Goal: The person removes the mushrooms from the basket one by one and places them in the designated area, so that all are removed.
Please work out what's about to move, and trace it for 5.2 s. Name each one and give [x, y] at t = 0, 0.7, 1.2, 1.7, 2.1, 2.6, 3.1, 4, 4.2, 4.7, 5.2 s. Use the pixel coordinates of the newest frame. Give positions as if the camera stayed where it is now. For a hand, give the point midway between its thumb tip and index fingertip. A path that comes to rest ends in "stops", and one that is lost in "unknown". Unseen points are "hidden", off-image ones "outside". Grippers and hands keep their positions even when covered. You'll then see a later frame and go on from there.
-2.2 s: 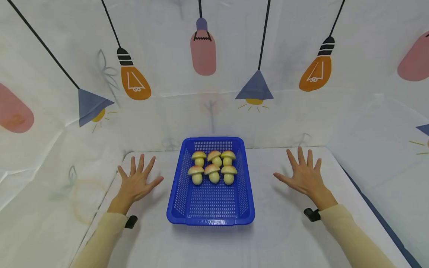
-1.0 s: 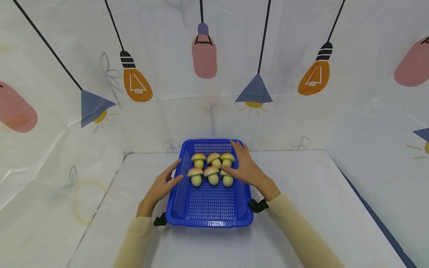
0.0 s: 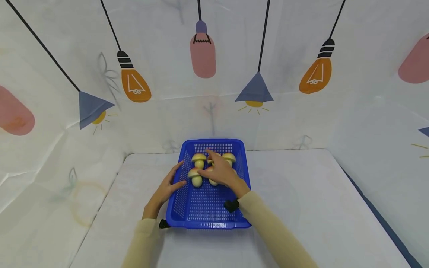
yellow toy mushroom with reddish cap: [196, 177] [196, 177] [195, 176] [196, 176] [196, 176] [196, 175] [199, 170] [206, 172] [214, 173] [229, 173] [239, 173]
right hand: [201, 161] [195, 171] [194, 171] [194, 173] [194, 174] [193, 173] [197, 167] [207, 169] [215, 170] [232, 170] [244, 170]

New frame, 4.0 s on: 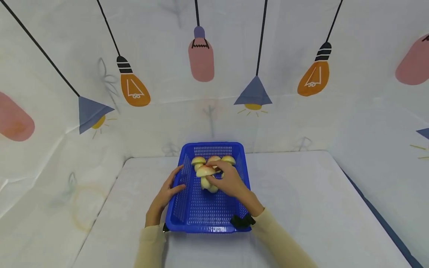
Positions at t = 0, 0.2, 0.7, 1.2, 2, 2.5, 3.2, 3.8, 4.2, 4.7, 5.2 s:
yellow toy mushroom with reddish cap: [206, 176] [214, 177] [228, 176] [238, 176] [254, 176] [261, 179] [261, 188] stops
right hand: [206, 173] [214, 173] [232, 174] [243, 174] [261, 175] [267, 177] [266, 186] [266, 187] [266, 187] [267, 186] [263, 185]

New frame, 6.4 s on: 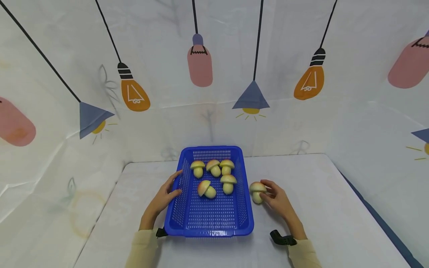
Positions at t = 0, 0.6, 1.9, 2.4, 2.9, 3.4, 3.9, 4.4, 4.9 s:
right hand: [262, 190] [262, 189] [260, 191] [262, 186] [246, 164] [207, 172] [201, 184] [201, 188] [200, 193]

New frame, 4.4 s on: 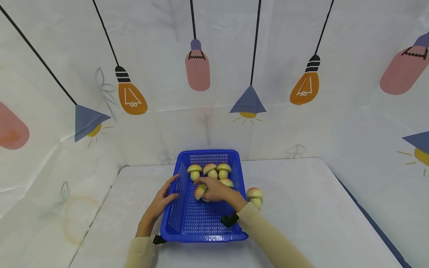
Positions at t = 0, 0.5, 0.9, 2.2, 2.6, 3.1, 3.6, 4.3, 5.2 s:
yellow toy mushroom with reddish cap: [202, 194] [201, 197] [202, 198] [211, 185] [221, 182] [231, 183] [243, 182] [260, 185] [273, 192]
right hand: [198, 193] [197, 198] [198, 199] [208, 182] [219, 179] [231, 179] [245, 179] [262, 183] [274, 189]

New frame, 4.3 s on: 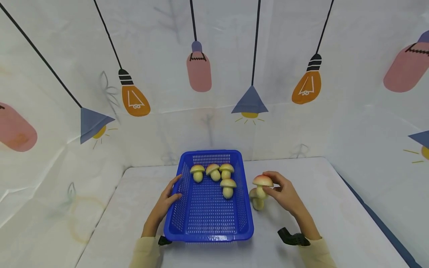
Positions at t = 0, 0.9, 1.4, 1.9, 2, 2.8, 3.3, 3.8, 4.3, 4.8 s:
yellow toy mushroom with reddish cap: [262, 185] [276, 192] [277, 196] [277, 198] [277, 198] stops
right hand: [264, 183] [277, 189] [279, 193] [278, 195] [278, 195] [276, 194] [276, 196] [277, 195] [277, 186] [263, 176]

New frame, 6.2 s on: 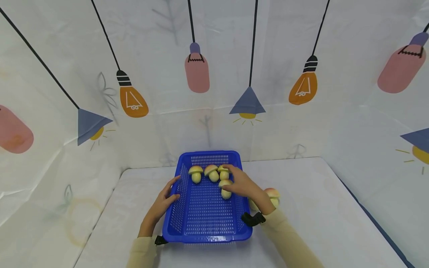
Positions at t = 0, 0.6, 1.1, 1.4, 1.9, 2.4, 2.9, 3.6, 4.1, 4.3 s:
yellow toy mushroom with reddish cap: [226, 188] [223, 189] [221, 194] [218, 197] [216, 200] [216, 200] [212, 197] [216, 190] [223, 191] [225, 190]
right hand: [223, 178] [217, 184] [215, 190] [215, 194] [214, 199] [214, 199] [210, 193] [217, 186] [224, 186] [226, 186]

